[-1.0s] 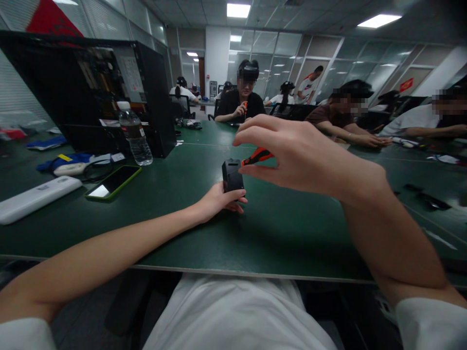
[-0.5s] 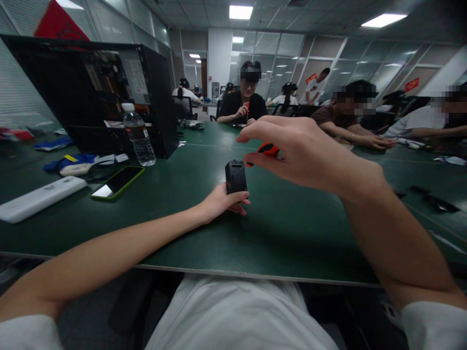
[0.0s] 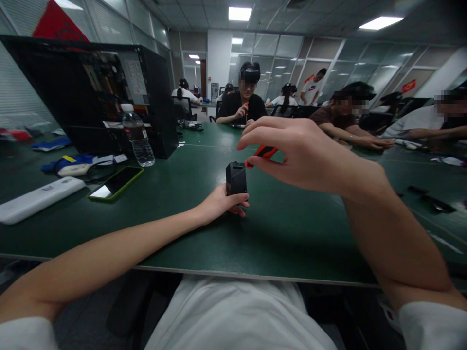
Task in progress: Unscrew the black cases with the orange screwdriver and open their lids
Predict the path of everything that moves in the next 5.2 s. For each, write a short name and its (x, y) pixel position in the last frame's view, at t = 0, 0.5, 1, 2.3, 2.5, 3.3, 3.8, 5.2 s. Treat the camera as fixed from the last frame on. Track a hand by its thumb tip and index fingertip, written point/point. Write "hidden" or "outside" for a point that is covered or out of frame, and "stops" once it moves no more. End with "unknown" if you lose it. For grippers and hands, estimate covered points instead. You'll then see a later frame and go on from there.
orange and black screwdriver: (260, 156) (259, 158) (262, 156) (259, 167) (260, 168) (292, 192) hidden (264, 190)
black case with green circuit board: (236, 182) (237, 181) (239, 183) (234, 192) (229, 195) (227, 208) (231, 207) (233, 206)
flat black case lid: (239, 181) (239, 180) (241, 182) (235, 192) (230, 194) (228, 205) (231, 204) (233, 203)
left hand: (252, 196)/(243, 193) (249, 186)/(243, 191) (246, 184)/(243, 193) (242, 187)/(236, 176) (236, 187)/(233, 181) (232, 221)/(232, 203) (238, 222)/(235, 204) (243, 215)/(238, 203)
right hand: (252, 159)/(238, 157) (257, 161)/(241, 166) (258, 158)/(242, 161) (253, 173)/(247, 172) (258, 172)/(250, 172) (274, 188)/(269, 185) unknown

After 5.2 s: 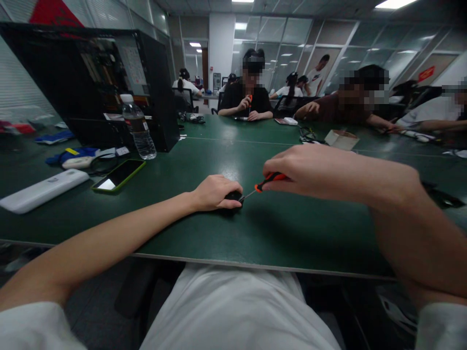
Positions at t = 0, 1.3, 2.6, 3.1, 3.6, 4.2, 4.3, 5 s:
orange and black screwdriver: (265, 183) (263, 195) (269, 196) (282, 187) (275, 192) (265, 197) (267, 195) (273, 197)
black case with green circuit board: (233, 198) (239, 204) (244, 208) (243, 208) (245, 208) (246, 209) (246, 208) (251, 206)
flat black case lid: (233, 195) (239, 202) (246, 200) (246, 200) (248, 202) (249, 201) (249, 202) (252, 198)
left hand: (243, 207)/(239, 195) (246, 216)/(244, 200) (241, 206)/(241, 193) (241, 203)/(242, 193) (242, 207)/(244, 195) (243, 209)/(244, 194) (244, 209)/(244, 195) (243, 204)/(243, 191)
right hand: (267, 189)/(274, 186) (262, 197)/(263, 196) (269, 198)/(271, 197) (282, 190)/(284, 189) (273, 196)/(276, 195) (264, 201)/(266, 199) (267, 199)/(268, 196) (273, 201)/(279, 201)

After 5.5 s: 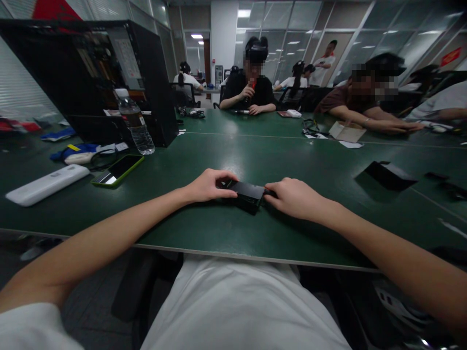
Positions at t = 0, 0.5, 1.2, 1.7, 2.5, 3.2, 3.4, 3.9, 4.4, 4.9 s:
orange and black screwdriver: (266, 189) (259, 186) (261, 187) (260, 186) (246, 176) stops
left hand: (237, 197)/(239, 184) (239, 198)/(240, 184) (240, 200)/(241, 186) (241, 199)/(241, 185) (242, 199)/(242, 186) (241, 204)/(239, 191) (238, 207)/(241, 192) (239, 208)/(240, 192) (239, 208)/(241, 192) (235, 195)/(242, 195)
right hand: (265, 195)/(268, 198) (265, 192)/(268, 191) (262, 190)/(260, 196) (262, 190)/(262, 197) (258, 193)/(251, 184) (245, 206)/(244, 192) (247, 207)/(245, 194) (249, 206)/(247, 193) (248, 204)/(246, 192) (252, 196)/(250, 185)

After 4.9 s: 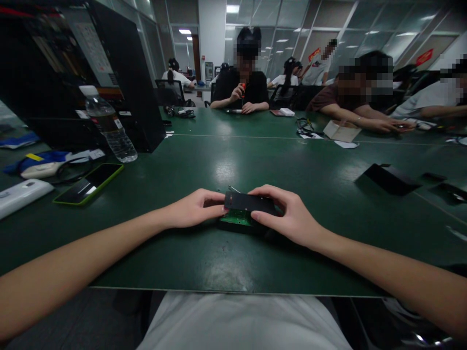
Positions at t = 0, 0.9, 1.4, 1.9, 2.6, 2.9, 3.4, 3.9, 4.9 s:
black case with green circuit board: (242, 220) (243, 218) (353, 177) (429, 205) (433, 210) stops
flat black case lid: (250, 203) (231, 179) (234, 188) (239, 198) (252, 216) (367, 183) (439, 192) (432, 196) hidden
left hand: (230, 213)/(239, 211) (220, 177)/(219, 183) (223, 187)/(225, 181) (228, 193)/(231, 189) (241, 223)/(254, 225) (245, 224)/(255, 208) (245, 228)/(254, 218) (246, 228)/(253, 223) (246, 228)/(250, 231)
right hand: (250, 214)/(248, 199) (242, 232)/(239, 206) (354, 192)/(359, 168) (418, 207)/(446, 217) (247, 228)/(227, 210) (360, 196)/(352, 183) (425, 192)/(437, 189) (443, 189)/(434, 188) (436, 186)/(432, 186)

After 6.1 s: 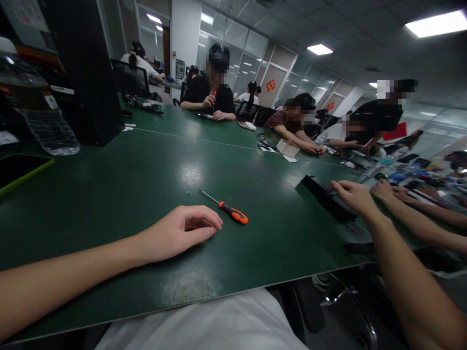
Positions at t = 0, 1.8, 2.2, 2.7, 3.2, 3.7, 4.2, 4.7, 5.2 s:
orange and black screwdriver: (228, 210) (247, 166) (237, 163) (229, 166) (227, 166) (227, 167) (225, 168) (226, 169) (222, 173)
left hand: (217, 231)/(220, 236) (210, 214)/(211, 200) (209, 214)/(212, 200) (209, 214)/(212, 201) (210, 215)/(213, 201) (209, 215)/(213, 200) (208, 218)/(209, 202) stops
right hand: (329, 182)/(332, 189) (251, 157)/(250, 158) (240, 153)/(237, 159) (228, 161)/(226, 159) (229, 161)/(227, 162) (230, 161)/(224, 162) (225, 172)/(210, 167) (223, 169)/(211, 167) (218, 171)/(215, 175)

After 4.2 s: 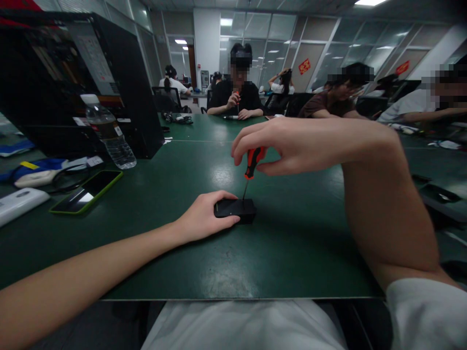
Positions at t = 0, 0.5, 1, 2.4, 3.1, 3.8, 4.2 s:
orange and black screwdriver: (251, 167) (252, 168) (247, 174) (243, 178) (236, 178) (243, 176) (277, 209)
left hand: (239, 218)/(239, 202) (239, 219)/(239, 202) (239, 219)/(239, 202) (236, 206)/(240, 213) (236, 205)/(240, 211) (236, 206)/(242, 212) (241, 225)/(245, 204)
right hand: (251, 171)/(237, 168) (249, 168)/(237, 167) (243, 172)/(241, 175) (240, 179)/(231, 179) (243, 182)/(233, 185) (235, 180)/(248, 179) (282, 212)/(277, 206)

